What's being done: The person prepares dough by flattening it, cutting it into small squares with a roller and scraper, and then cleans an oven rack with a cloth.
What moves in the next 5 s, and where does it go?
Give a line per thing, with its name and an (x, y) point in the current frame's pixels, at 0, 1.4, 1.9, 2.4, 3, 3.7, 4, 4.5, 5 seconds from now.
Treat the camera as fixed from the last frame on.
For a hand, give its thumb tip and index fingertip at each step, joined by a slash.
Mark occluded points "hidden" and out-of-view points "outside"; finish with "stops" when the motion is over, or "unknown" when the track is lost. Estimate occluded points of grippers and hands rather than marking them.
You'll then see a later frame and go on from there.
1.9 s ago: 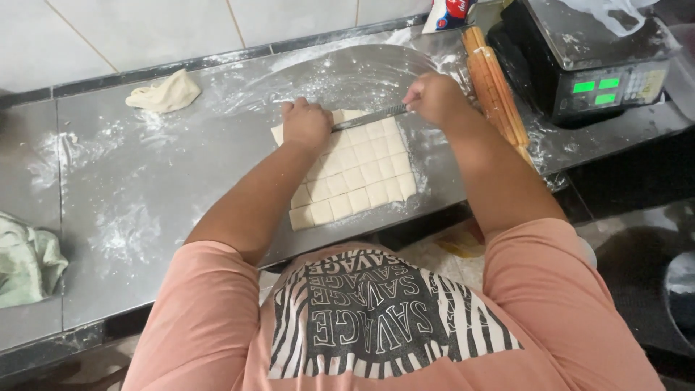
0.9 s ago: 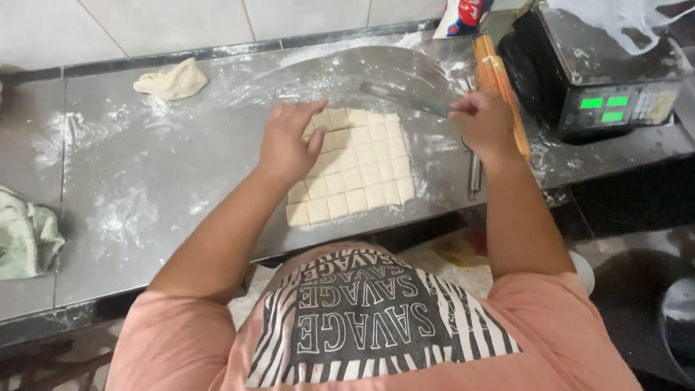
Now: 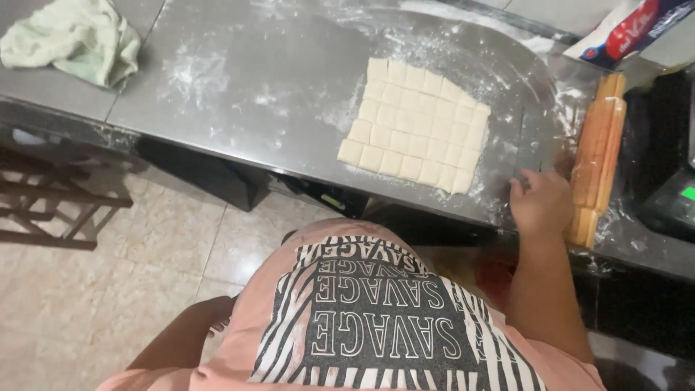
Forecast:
black ridged oven tray: hidden (344, 182) (287, 182) (211, 172) (190, 205) (165, 261) (186, 262) (136, 280) outside
pale green cloth: (74, 39) (74, 39) (74, 39) (74, 39) (74, 39) (74, 39) (74, 39) (74, 39) (3, 105)
left hand: (247, 286)/(227, 299) (164, 301)/(171, 302) (163, 282)/(165, 284) (145, 270)/(144, 269) (123, 262)/(133, 260) (99, 260)/(131, 257) (107, 284)/(137, 271) (41, 347)/(68, 313) outside
right hand: (515, 180)/(522, 172) (378, 216)/(379, 218) (335, 255)/(332, 250) (252, 244)/(249, 225) (228, 286)/(222, 272) (243, 316)/(240, 307) (290, 302)/(283, 297) (335, 278)/(340, 261) (83, 123)/(104, 120)

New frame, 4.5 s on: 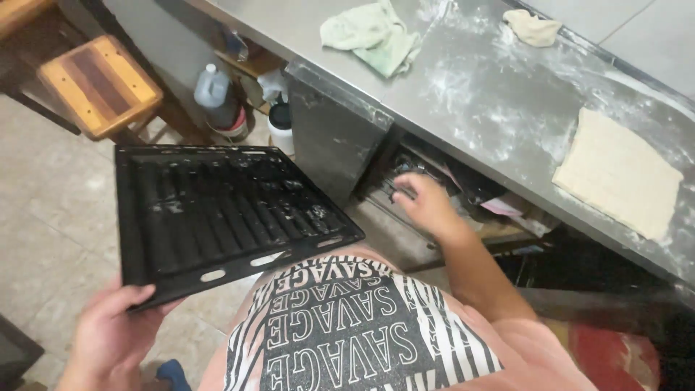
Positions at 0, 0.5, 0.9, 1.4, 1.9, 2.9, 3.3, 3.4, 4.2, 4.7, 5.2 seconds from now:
black ridged oven tray: (223, 217) outside outside outside outside outside outside outside outside outside outside
pale green cloth: (370, 36) (51, 87) (174, 95) outside outside outside outside outside (50, 90) (3, 183) outside
left hand: (145, 290)/(159, 260) outside outside outside outside outside outside outside outside outside outside
right hand: (395, 194)/(394, 180) (113, 111)/(132, 109) (152, 17)/(156, 25) outside outside outside outside outside (18, 67)/(74, 73) (34, 170)/(63, 164) outside

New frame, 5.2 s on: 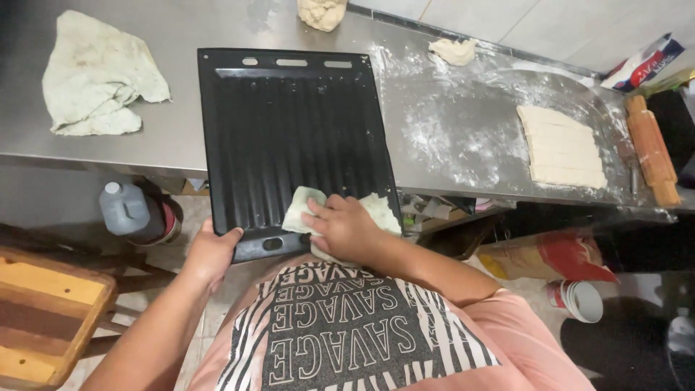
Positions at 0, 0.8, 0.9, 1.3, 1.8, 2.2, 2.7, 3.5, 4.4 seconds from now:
black ridged oven tray: (295, 150) (311, 169) (309, 163) (366, 138) (320, 158) (311, 155) (313, 156) (306, 152) (302, 146)
pale green cloth: (339, 219) (376, 266) (411, 261) (498, 248) (368, 187) (313, 190) (300, 184) (355, 94) (340, 162)
left hand: (246, 228)/(232, 219) (248, 249)/(237, 242) (245, 250)/(236, 244) (251, 219)/(244, 207) (241, 216)/(234, 207) (232, 217)/(208, 189) (244, 79)/(239, 74) (239, 83)/(235, 85) (242, 84)/(232, 81)
right hand: (317, 235)/(305, 216) (385, 258)/(372, 256) (433, 250)/(417, 246) (517, 236)/(517, 229) (374, 187)/(396, 176) (299, 201)/(310, 203) (281, 217)/(281, 183) (353, 117)/(349, 93) (341, 186)/(339, 166)

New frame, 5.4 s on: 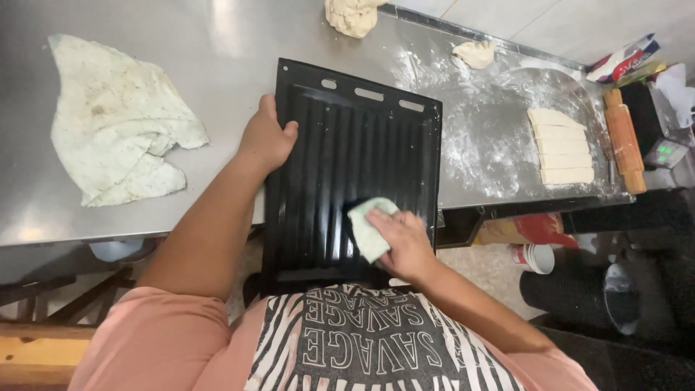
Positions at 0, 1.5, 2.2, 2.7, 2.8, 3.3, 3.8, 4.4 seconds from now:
black ridged oven tray: (353, 179) (352, 175) (356, 174) (356, 185) (355, 185) (356, 183) (350, 182) (364, 168)
pale green cloth: (371, 226) (321, 167) (347, 261) (371, 218) (374, 174) (407, 104) (417, 146) (438, 272)
left hand: (291, 119)/(278, 107) (290, 99)/(280, 90) (303, 119)/(281, 88) (306, 123)/(281, 97) (304, 124)/(280, 99) (300, 126)/(276, 103) (288, 116)/(273, 102) (312, 114)/(296, 95)
right hand: (378, 240)/(369, 211) (329, 182)/(319, 155) (350, 275)/(337, 258) (362, 236)/(364, 204) (354, 194)/(366, 158) (388, 115)/(422, 97) (406, 165)/(431, 156) (448, 293)/(452, 281)

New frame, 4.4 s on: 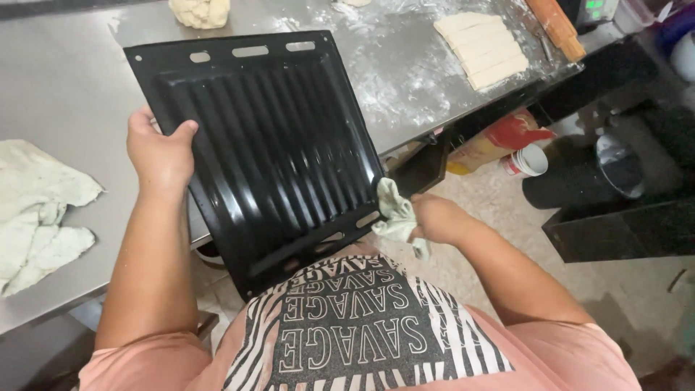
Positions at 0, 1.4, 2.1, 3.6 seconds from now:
black ridged oven tray: (271, 152) (296, 142) (298, 140) (290, 149)
pale green cloth: (397, 218) (376, 206) (367, 215) (377, 193)
left hand: (189, 122)/(165, 111) (225, 113)/(200, 97) (222, 112)/(203, 101) (203, 126)/(180, 115)
right hand: (412, 233)/(414, 221) (358, 232)/(341, 225) (373, 212)/(361, 210) (362, 176)/(366, 146)

